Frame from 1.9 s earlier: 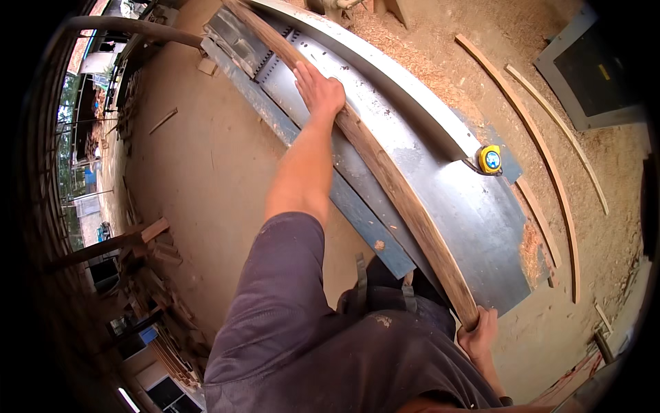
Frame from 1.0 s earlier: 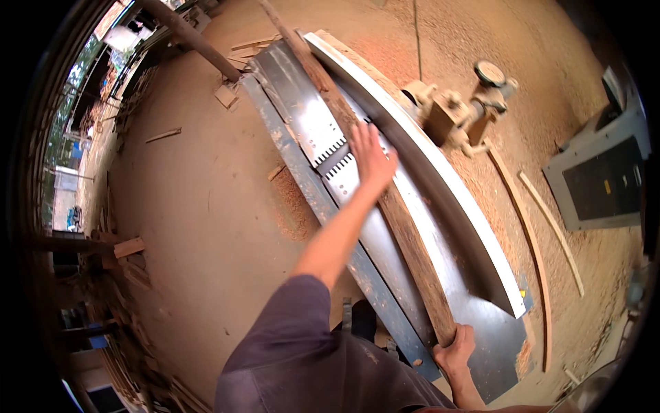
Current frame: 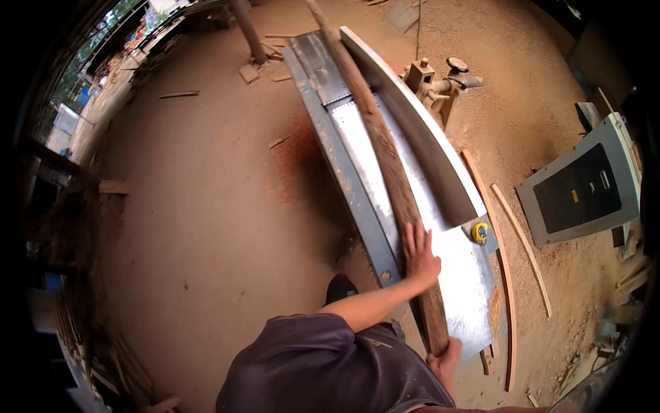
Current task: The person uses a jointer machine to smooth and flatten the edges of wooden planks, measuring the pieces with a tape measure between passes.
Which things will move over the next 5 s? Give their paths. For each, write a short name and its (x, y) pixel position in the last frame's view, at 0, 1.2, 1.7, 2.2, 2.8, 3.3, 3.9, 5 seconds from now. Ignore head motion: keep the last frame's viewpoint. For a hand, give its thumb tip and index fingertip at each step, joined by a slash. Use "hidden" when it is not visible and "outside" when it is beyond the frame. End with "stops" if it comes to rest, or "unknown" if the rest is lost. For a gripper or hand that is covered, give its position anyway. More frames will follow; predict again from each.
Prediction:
long dark brown wooden plank: (387, 155) (417, 255) (426, 297) (403, 306) (432, 292) stops
yellow tape measure: (480, 232) (480, 232) (480, 232) (480, 232) (459, 220) (475, 397) (435, 410) outside
left hand: (433, 256)/(428, 230) (421, 206)/(405, 183) (423, 239)/(414, 215) (470, 267)/(476, 245) (463, 233)/(470, 219) (466, 403)/(481, 396) (434, 404)/(445, 393) (345, 186)/(355, 191)
right hand: (432, 357)/(445, 341) (433, 404)/(447, 393) outside/(457, 408) (467, 409)/(476, 397) (468, 397)/(482, 391) (476, 394)/(478, 382) outside/(430, 405) (429, 412)/outside

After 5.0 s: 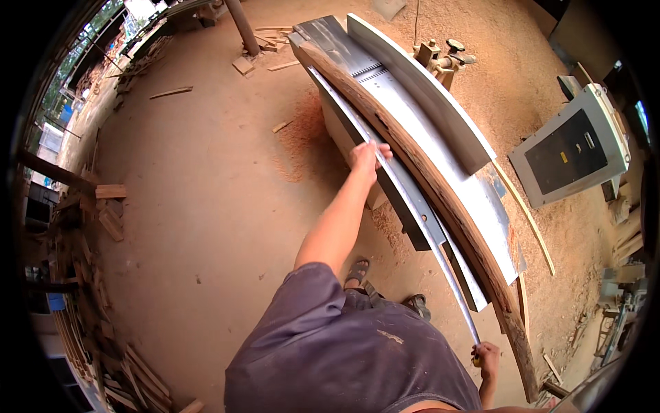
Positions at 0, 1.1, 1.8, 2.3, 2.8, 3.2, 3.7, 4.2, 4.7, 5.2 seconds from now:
yellow tape measure: (477, 356) (504, 330) (519, 394) (533, 410) (534, 406) (533, 406) (543, 412) (538, 381) (523, 335) (523, 274)
left hand: (372, 141)/(381, 146) (436, 220)/(443, 220) (460, 248)/(467, 251) (474, 267)/(479, 265) (493, 291)/(494, 286) (495, 290)/(497, 285) (492, 275)/(494, 273) (367, 211)/(379, 210) (414, 283)/(421, 285) (446, 267)/(445, 260)
right hand: (478, 348)/(473, 350) (496, 328)/(493, 331) (515, 392)/(515, 391) (528, 407)/(528, 405) (531, 403)/(530, 401) (529, 403)/(529, 401) (528, 405)/(524, 409) (523, 369)/(522, 368) (513, 331)/(511, 330) (507, 276)/(505, 277)

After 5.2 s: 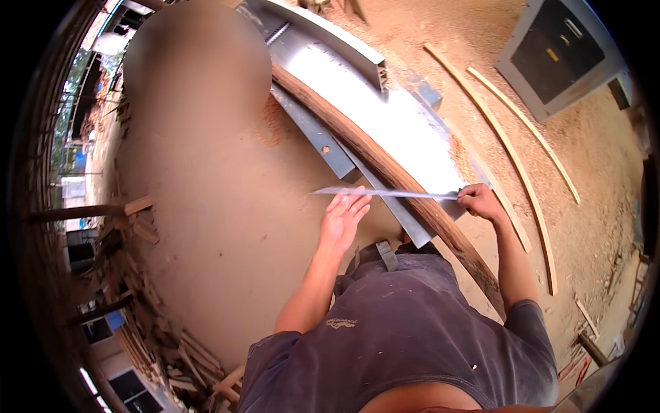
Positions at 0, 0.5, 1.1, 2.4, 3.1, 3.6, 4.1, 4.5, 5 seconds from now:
long dark brown wooden plank: (392, 173) (392, 173) (318, 110) (398, 172) (365, 134) (340, 105) (322, 81) (313, 73) (300, 57)
yellow tape measure: (464, 196) (432, 117) (403, 84) stops
left hand: (344, 198)/(350, 190) (338, 146)/(327, 142) (306, 87)/(283, 81) (379, 115)/(358, 104) (336, 75)/(318, 69) (312, 52)/(297, 49) (297, 41)/(284, 38) (290, 36)/(279, 34) (281, 28)/(271, 27)
right hand: (461, 201)/(460, 203) (428, 106)/(428, 107) (421, 144)/(435, 126) (476, 345)/(486, 342) (468, 308)/(471, 301) (450, 270)/(453, 260) (431, 231)/(433, 219) (418, 220)/(422, 207) (395, 184)/(399, 175)

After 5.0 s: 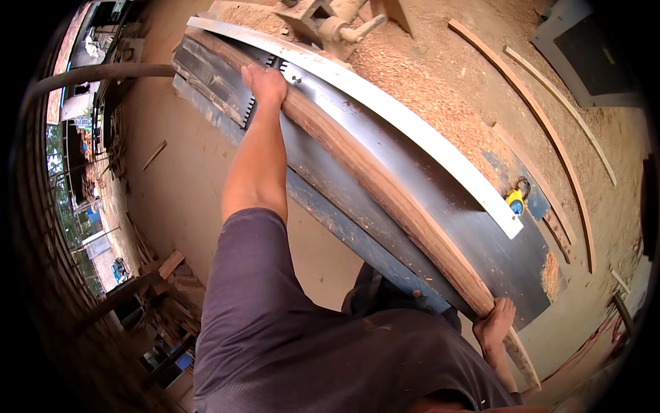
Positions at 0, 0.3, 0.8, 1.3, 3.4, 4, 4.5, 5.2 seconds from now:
long dark brown wooden plank: (335, 139) (312, 126) (289, 107) (313, 126) (263, 86) (288, 114) (322, 142) (301, 118)
left hand: (268, 68)/(250, 67) (252, 59)/(237, 59) (234, 46)/(225, 48) (277, 71)/(254, 63) (224, 45)/(213, 41) (271, 74)/(251, 68) (290, 92)/(270, 82) (252, 61)/(237, 55)
right hand: (489, 313)/(494, 305) (478, 303)/(482, 293) (454, 282)/(459, 270) (455, 294)/(467, 275) (390, 227)/(395, 209) (439, 296)/(453, 272) (466, 321)/(474, 306) (468, 303)/(470, 287)

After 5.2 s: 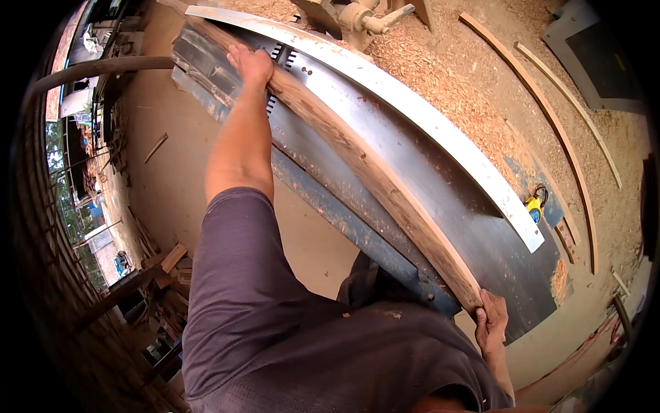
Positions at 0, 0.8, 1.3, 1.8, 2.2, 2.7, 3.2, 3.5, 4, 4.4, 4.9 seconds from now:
long dark brown wooden plank: (315, 114) (297, 97) (295, 96) (290, 97) (293, 101) (267, 80) (263, 79) (250, 68) (234, 58) (237, 64) (269, 129)
left hand: (258, 51)/(241, 44) (238, 37)/(228, 35) (234, 35)/(228, 34) (256, 47)/(236, 40) (275, 63)/(252, 52) (302, 87)/(276, 71) (321, 106)/(290, 88) (299, 88)/(273, 74) (275, 66)/(253, 55) (293, 78)/(271, 62) (386, 194)/(368, 159)
right hand: (480, 309)/(483, 293) (486, 314)/(491, 300) (478, 301)/(484, 287) (462, 283)/(468, 270) (446, 268)/(452, 253) (426, 242)/(427, 226) (396, 207)/(396, 192) (367, 178)/(368, 162) (327, 144)/(333, 127) (347, 178)/(358, 151) (420, 270)/(435, 254)

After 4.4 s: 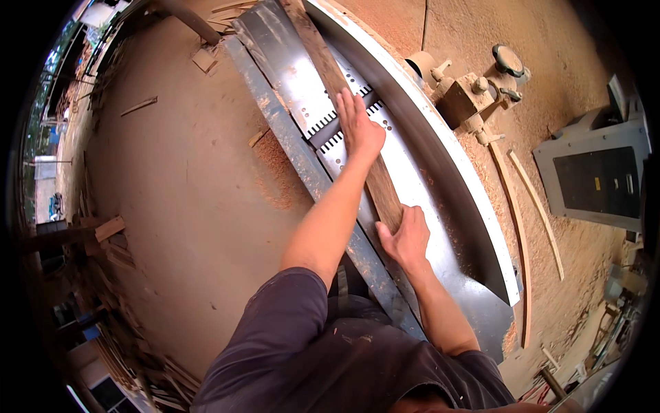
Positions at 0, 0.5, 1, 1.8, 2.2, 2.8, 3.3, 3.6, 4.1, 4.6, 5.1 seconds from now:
long dark brown wooden plank: (332, 78) (359, 161) (402, 230) (453, 321) (456, 362) (461, 383) (455, 386) (447, 371) (449, 362) (441, 341) (430, 312)
left hand: (368, 122)/(356, 96) (418, 249)/(415, 219) unknown
right hand: (383, 227)/(402, 208) (409, 317)/(427, 305) (438, 353)/(453, 346) (457, 399)/(470, 395) (455, 397)/(471, 387) outside/(469, 409) outside outside outside outside outside/(456, 409)

